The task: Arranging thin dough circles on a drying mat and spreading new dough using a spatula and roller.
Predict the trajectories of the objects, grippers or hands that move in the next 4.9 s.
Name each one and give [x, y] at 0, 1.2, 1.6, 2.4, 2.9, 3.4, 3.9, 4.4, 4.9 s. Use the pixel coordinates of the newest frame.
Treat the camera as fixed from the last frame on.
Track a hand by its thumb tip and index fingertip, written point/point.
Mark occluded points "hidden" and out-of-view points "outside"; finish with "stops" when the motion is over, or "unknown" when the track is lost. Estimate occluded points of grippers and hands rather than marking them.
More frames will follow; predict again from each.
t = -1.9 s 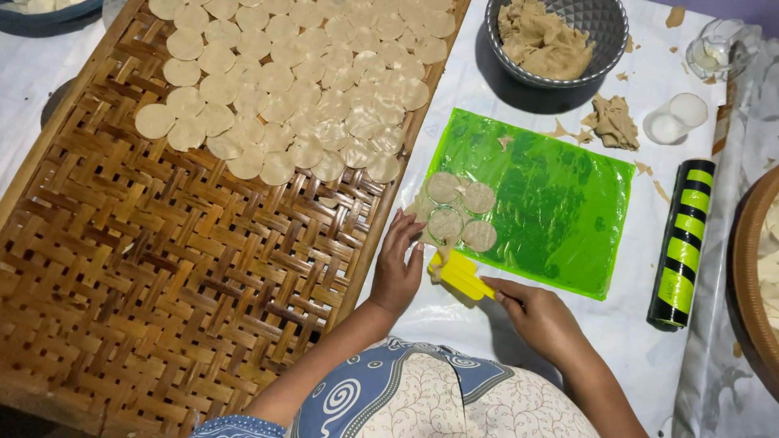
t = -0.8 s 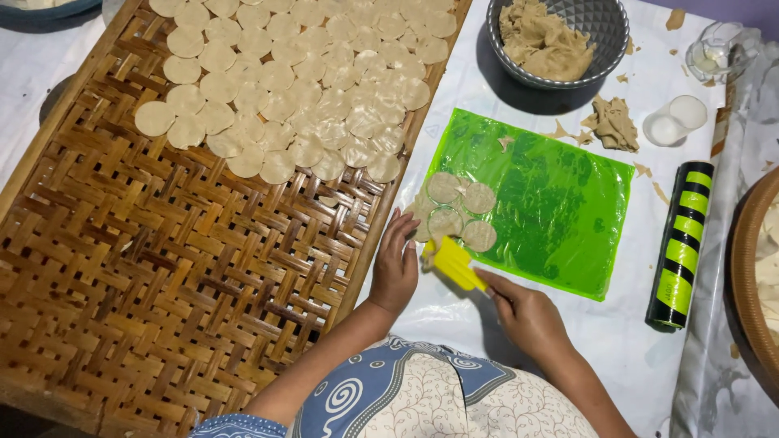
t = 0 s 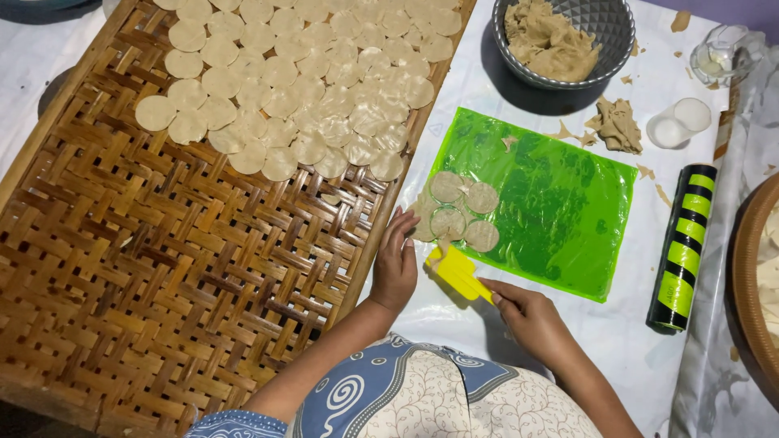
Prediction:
yellow spatula: [459, 273] [549, 178] [636, 127] [644, 123] [510, 197] [487, 182] [525, 230] [632, 129] [521, 205]
strip of dough trimmings: [424, 217] [538, 142] [624, 112] hidden hidden hidden hidden hidden hidden
left hand: [409, 243]/[418, 218] [400, 245]/[403, 219] [401, 249]/[401, 221] [400, 244]/[401, 219] [400, 242]/[401, 218] [401, 242]/[403, 216] [398, 244]/[399, 217] [400, 244]/[400, 217] [403, 244]/[405, 219]
right hand: [498, 300]/[482, 286] [578, 212]/[570, 190] [629, 153]/[629, 154] [645, 179]/[642, 170] [526, 234]/[531, 213] [522, 192]/[511, 187] [570, 246]/[570, 244] [642, 162]/[644, 153] [532, 240]/[534, 235]

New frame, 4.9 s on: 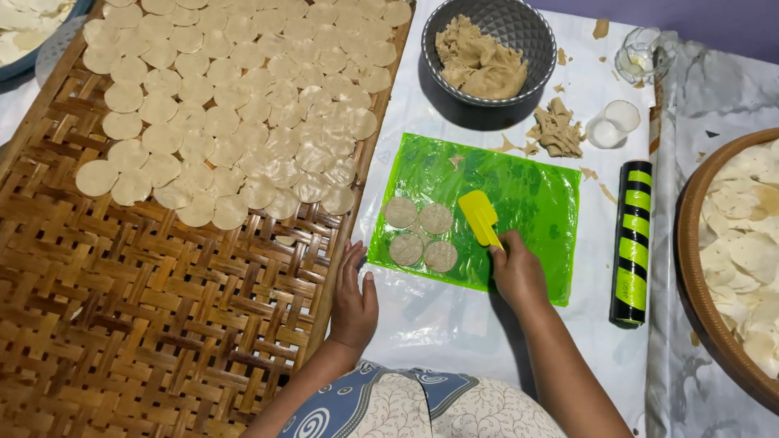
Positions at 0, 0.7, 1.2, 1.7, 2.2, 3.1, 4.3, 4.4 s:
yellow spatula: [480, 218] [457, 225] [419, 265] [401, 281] [435, 248] [447, 240] [472, 256] [469, 261]
thin dough circle: [436, 218] [436, 220] [400, 253] [367, 255] [98, 175] [104, 142] [95, 147] [95, 147]
left hand: [369, 274]/[367, 249] [366, 272]/[366, 247] [371, 246]/[386, 249] [361, 259]/[365, 253] [105, 179]/[104, 174] [86, 137]/[91, 134] [393, 294]/[395, 270] [392, 294]/[396, 271]
right hand: [495, 250]/[497, 245] [469, 252]/[473, 249] [469, 289]/[455, 270] [453, 298]/[433, 281] [481, 281]/[464, 262] [486, 275]/[472, 253] [491, 295]/[488, 272] [488, 299]/[484, 275]

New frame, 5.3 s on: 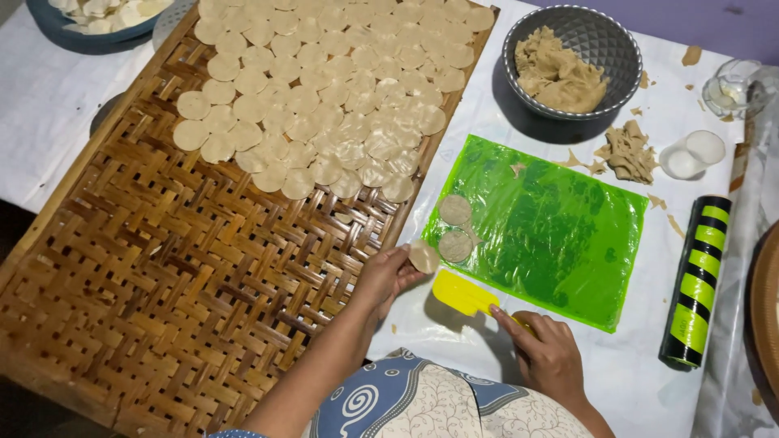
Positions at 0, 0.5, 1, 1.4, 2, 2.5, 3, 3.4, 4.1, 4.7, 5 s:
yellow spatula: [465, 294] [478, 283] [503, 258] [504, 227] [519, 231] [486, 209] [484, 200] [472, 210] [435, 270] [427, 269] [438, 256]
thin dough circle: [422, 257] [374, 204] [368, 207] [369, 208] [371, 203] stops
thin dough circle: [455, 211] [455, 211] [455, 211] [455, 211] [455, 211] [455, 211] [455, 211] [454, 214] [419, 249] [355, 226] [345, 207]
left hand: [406, 249]/[417, 250] [366, 200]/[368, 196] [349, 208]/[348, 192] [356, 212]/[352, 191] [353, 207]/[351, 183] [351, 210]/[350, 183] [333, 214]/[329, 189] [370, 227]/[374, 203] [405, 248]/[410, 252] [336, 226]/[340, 218] [338, 205]/[339, 198]
right hand: [514, 337]/[494, 308] [525, 335]/[506, 300] [538, 308]/[526, 279] [527, 277]/[527, 254] [539, 282]/[542, 255] [504, 248]/[500, 226] [511, 231]/[503, 213] [501, 235]/[490, 217] [490, 287]/[457, 279] [486, 304]/[456, 285] [491, 295]/[466, 274]

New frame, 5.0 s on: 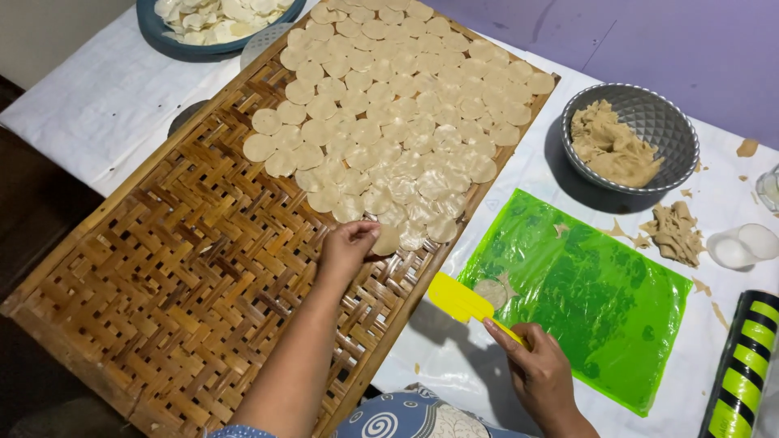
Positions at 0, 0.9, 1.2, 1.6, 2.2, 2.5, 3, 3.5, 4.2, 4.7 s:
yellow spatula: [461, 301] [573, 290] [552, 318] [532, 312] [586, 261] [539, 254] [664, 239] [701, 289] [631, 281] [520, 303]
left hand: [375, 236]/[376, 229] [364, 228]/[357, 224] [435, 286]/[442, 274] [457, 316]/[463, 305] [456, 315]/[462, 308] [454, 318]/[461, 306] [450, 320]/[458, 307] [449, 320]/[458, 307] [450, 320]/[459, 309] [453, 322]/[464, 314]
right hand: [509, 349]/[487, 324] [583, 357]/[588, 324] [575, 377]/[573, 346] [555, 357]/[551, 333] [600, 319]/[598, 283] [553, 310]/[545, 275] [675, 288]/[679, 262] [700, 338]/[706, 316] [634, 340]/[644, 317] [533, 352]/[530, 317]

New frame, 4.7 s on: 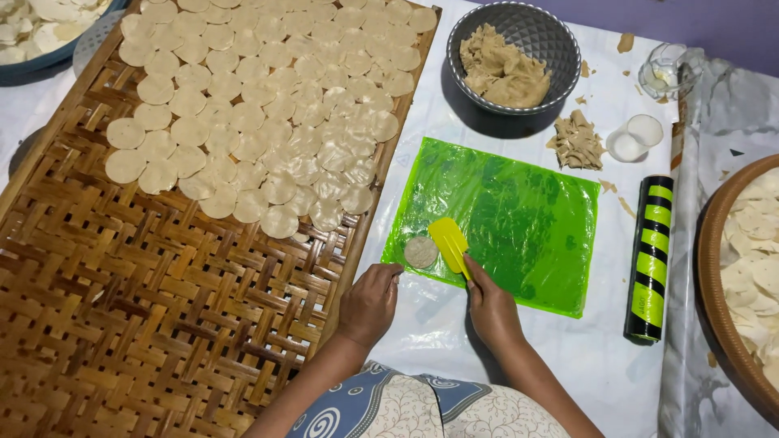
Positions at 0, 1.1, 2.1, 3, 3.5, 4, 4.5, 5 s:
yellow spatula: [450, 245] [455, 246] [438, 260] [399, 305] [445, 263] [416, 273] [412, 271] [410, 268]
thin dough circle: [421, 252] [421, 252] [419, 254] [392, 272] [382, 268] [379, 265] stops
left hand: [392, 281]/[400, 271] [392, 280]/[401, 271] [387, 264]/[399, 257] [345, 253]/[373, 247] [367, 269]/[375, 259] [373, 275]/[381, 266] [364, 267]/[374, 263] [362, 271]/[369, 262]
right hand: [471, 287]/[462, 255] [468, 290]/[466, 256] [454, 302]/[451, 271] [444, 339]/[420, 319] [468, 308]/[463, 278] [449, 306]/[435, 283] [459, 319]/[437, 285] [444, 303]/[430, 278]

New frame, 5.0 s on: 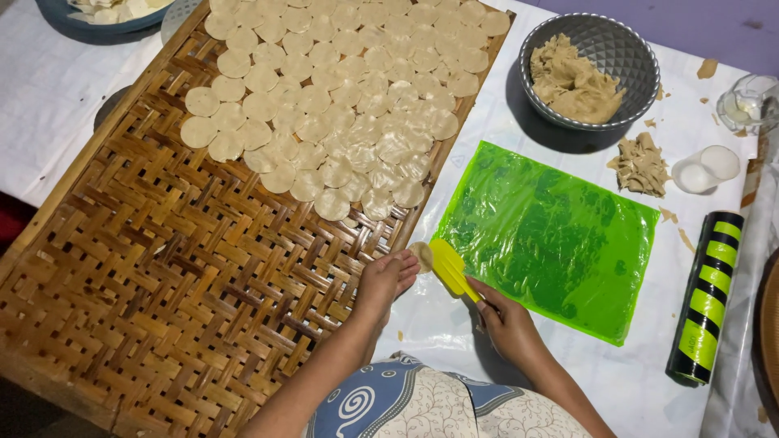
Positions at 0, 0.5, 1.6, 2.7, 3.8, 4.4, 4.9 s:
yellow spatula: [449, 266] [422, 300] [452, 271] [679, 228] [577, 198] [574, 314] [574, 314]
green and black striped roller: [705, 297] [705, 297] [705, 297] [705, 297] [705, 297] [721, 282] [588, 201]
thin dough circle: [420, 257] [410, 265] [240, 168] [251, 166] stops
pile of dough scraps: [640, 164] [640, 164] [640, 164] [640, 164] [566, 202] [588, 214] [588, 214]
left hand: [401, 262]/[409, 255] [390, 261]/[399, 261] [215, 158]/[230, 165] [458, 268]/[461, 240] [454, 266]/[454, 238] [465, 249]/[472, 227] [565, 157]/[571, 136]
right hand: [480, 307]/[469, 280] [478, 338]/[446, 315] [503, 327]/[480, 292] [661, 270]/[673, 247] [603, 264]/[579, 221] [674, 312]/[735, 296] [616, 239]/[611, 196]

